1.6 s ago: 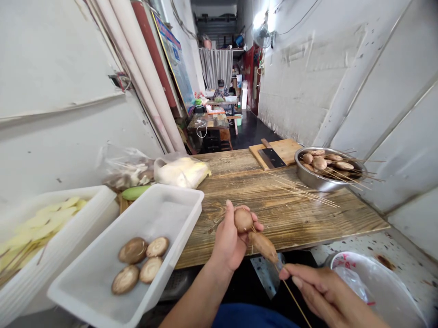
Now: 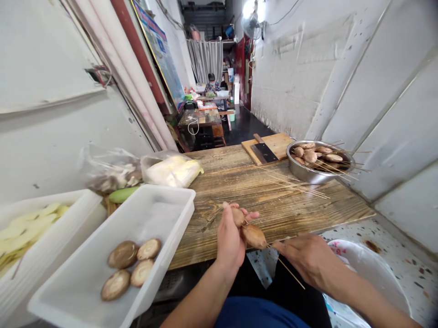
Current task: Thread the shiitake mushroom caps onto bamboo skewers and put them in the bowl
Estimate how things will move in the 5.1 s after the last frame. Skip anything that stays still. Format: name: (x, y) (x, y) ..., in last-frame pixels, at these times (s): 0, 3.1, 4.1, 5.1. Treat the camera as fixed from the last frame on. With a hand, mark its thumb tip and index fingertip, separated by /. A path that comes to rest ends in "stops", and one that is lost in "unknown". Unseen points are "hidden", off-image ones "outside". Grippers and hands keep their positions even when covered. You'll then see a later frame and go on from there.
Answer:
large shiitake cap: (253, 236) (246, 252) (266, 233) (254, 210)
small shiitake cap: (237, 217) (226, 226) (253, 204) (246, 192)
bamboo skewer: (286, 268) (273, 265) (272, 268) (265, 243)
bamboo skewer: (270, 245) hidden hidden (249, 244)
left hand: (227, 203)/(238, 206) (206, 219)/(230, 214) (260, 206)/(265, 204) (245, 191)/(253, 191)

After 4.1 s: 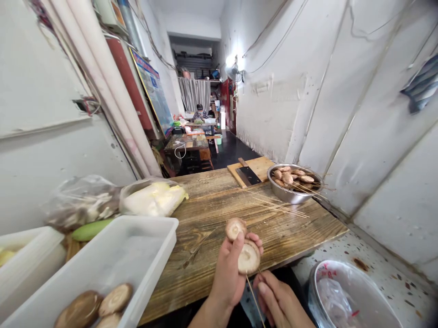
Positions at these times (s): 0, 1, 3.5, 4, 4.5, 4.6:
large shiitake cap: (248, 259) (237, 235) hidden hidden (300, 175) (300, 175)
small shiitake cap: (235, 229) (229, 216) hidden hidden hidden hidden
bamboo skewer: (255, 298) (249, 271) hidden hidden hidden hidden
scored shiitake cap: (79, 311) (79, 311) (76, 312) (96, 241) (225, 205) (235, 221)
bamboo skewer: hidden hidden hidden hidden (255, 226) (259, 249)
left hand: (241, 231)/(247, 228) (228, 215)/(236, 215) (82, 323)/(96, 304) (108, 235)/(105, 228) (224, 193)/(231, 195) (231, 209)/(239, 210)
right hand: (259, 283)/(257, 298) (255, 286)/(254, 266) unknown

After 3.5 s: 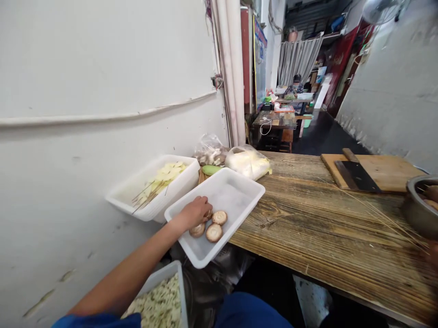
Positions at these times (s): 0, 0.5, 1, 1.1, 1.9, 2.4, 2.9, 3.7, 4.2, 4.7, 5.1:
scored shiitake cap: (206, 212) (226, 180) (341, 200) (346, 225) (329, 223) (334, 226) (340, 228) (359, 235) (374, 249) (345, 235) (352, 248)
bamboo skewer: hidden hidden (380, 248) (376, 278) (352, 273) (353, 276) (354, 276) (361, 276) (365, 279) (352, 270) (354, 276)
left hand: (206, 220)/(211, 214) (231, 179)/(229, 173) (335, 186)/(348, 192) (333, 207)/(348, 214) (318, 209)/(330, 214) (321, 210)/(332, 215) (325, 211)/(337, 218) (337, 216)/(348, 223) (347, 224)/(361, 233) (324, 211)/(344, 222) (344, 228)/(347, 235)

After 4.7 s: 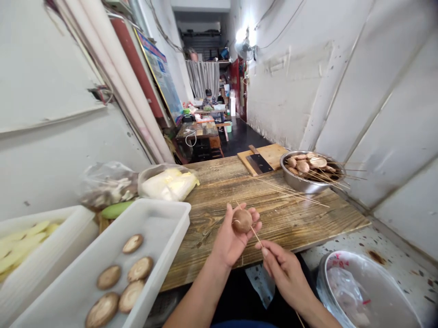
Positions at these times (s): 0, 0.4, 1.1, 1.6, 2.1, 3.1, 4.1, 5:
scored shiitake cap: (242, 220) (244, 230) (240, 235) (246, 231) (240, 246) (266, 252) (260, 252) (260, 252)
small shiitake cap: (133, 243) (133, 243) (133, 243) (135, 234) (173, 224) (239, 205) (242, 209) (241, 210)
bamboo skewer: (259, 241) (260, 246) (251, 240) (256, 238) (251, 255) (278, 264) (272, 263) (272, 263)
left hand: (232, 205)/(247, 207) (244, 213)/(248, 217) (233, 216)/(243, 216) (147, 239)/(141, 234) unknown
right hand: (263, 249)/(254, 248) (262, 254)/(255, 259) (252, 245)/(249, 254) (257, 248)/(252, 248) (253, 260)/(248, 267) (282, 269)/(274, 281) (275, 266)/(268, 277) (274, 264)/(269, 276)

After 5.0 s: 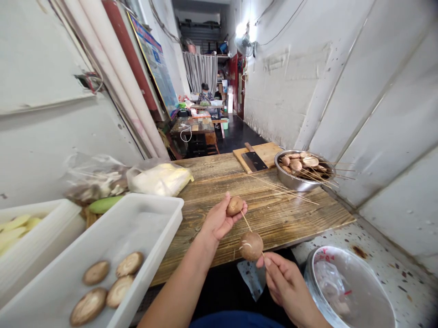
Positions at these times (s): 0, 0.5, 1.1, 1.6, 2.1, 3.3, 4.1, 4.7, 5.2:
scored shiitake cap: (251, 246) (252, 246) (253, 247) (249, 234) (247, 227) (232, 222) (226, 214) stops
small shiitake cap: (235, 206) (238, 208) (244, 212) (247, 212) (246, 205) (235, 206) (218, 199) stops
bamboo skewer: (262, 256) (264, 256) (265, 257) (262, 248) (258, 243) (247, 259) (243, 236) stops
left hand: (230, 193)/(238, 197) (236, 194)/(242, 200) (244, 202)/(249, 207) (238, 199)/(248, 202) (241, 206)/(243, 197) (224, 204)/(236, 200) (213, 199)/(225, 198) stops
right hand: (265, 257)/(259, 269) (267, 256)/(260, 266) (267, 257)/(261, 268) (261, 244)/(256, 256) (256, 237)/(247, 244) (278, 184)/(273, 187) (246, 259)/(237, 249) (248, 257)/(238, 247) (249, 256)/(238, 246)

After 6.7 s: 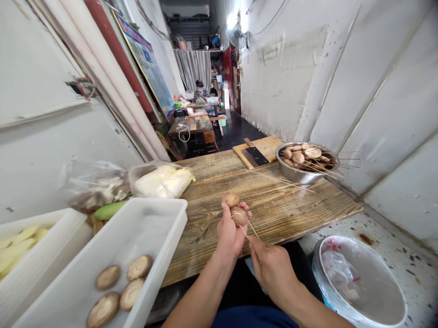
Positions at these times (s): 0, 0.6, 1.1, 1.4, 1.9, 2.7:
scored shiitake cap: (239, 216) (242, 215) (240, 222) stops
bamboo skewer: (255, 232) (256, 230) (253, 231) (254, 233) (260, 238) (262, 243)
left hand: (226, 202)/(237, 200) (226, 202)/(244, 203) (216, 194)/(229, 191) (218, 195)/(232, 192) (218, 198)/(230, 193) (207, 199)/(227, 191)
right hand: (256, 246)/(247, 246) (251, 238)/(246, 242) (254, 242)/(246, 244) (258, 248)/(246, 239) (255, 250)/(246, 254) (255, 258)/(246, 256)

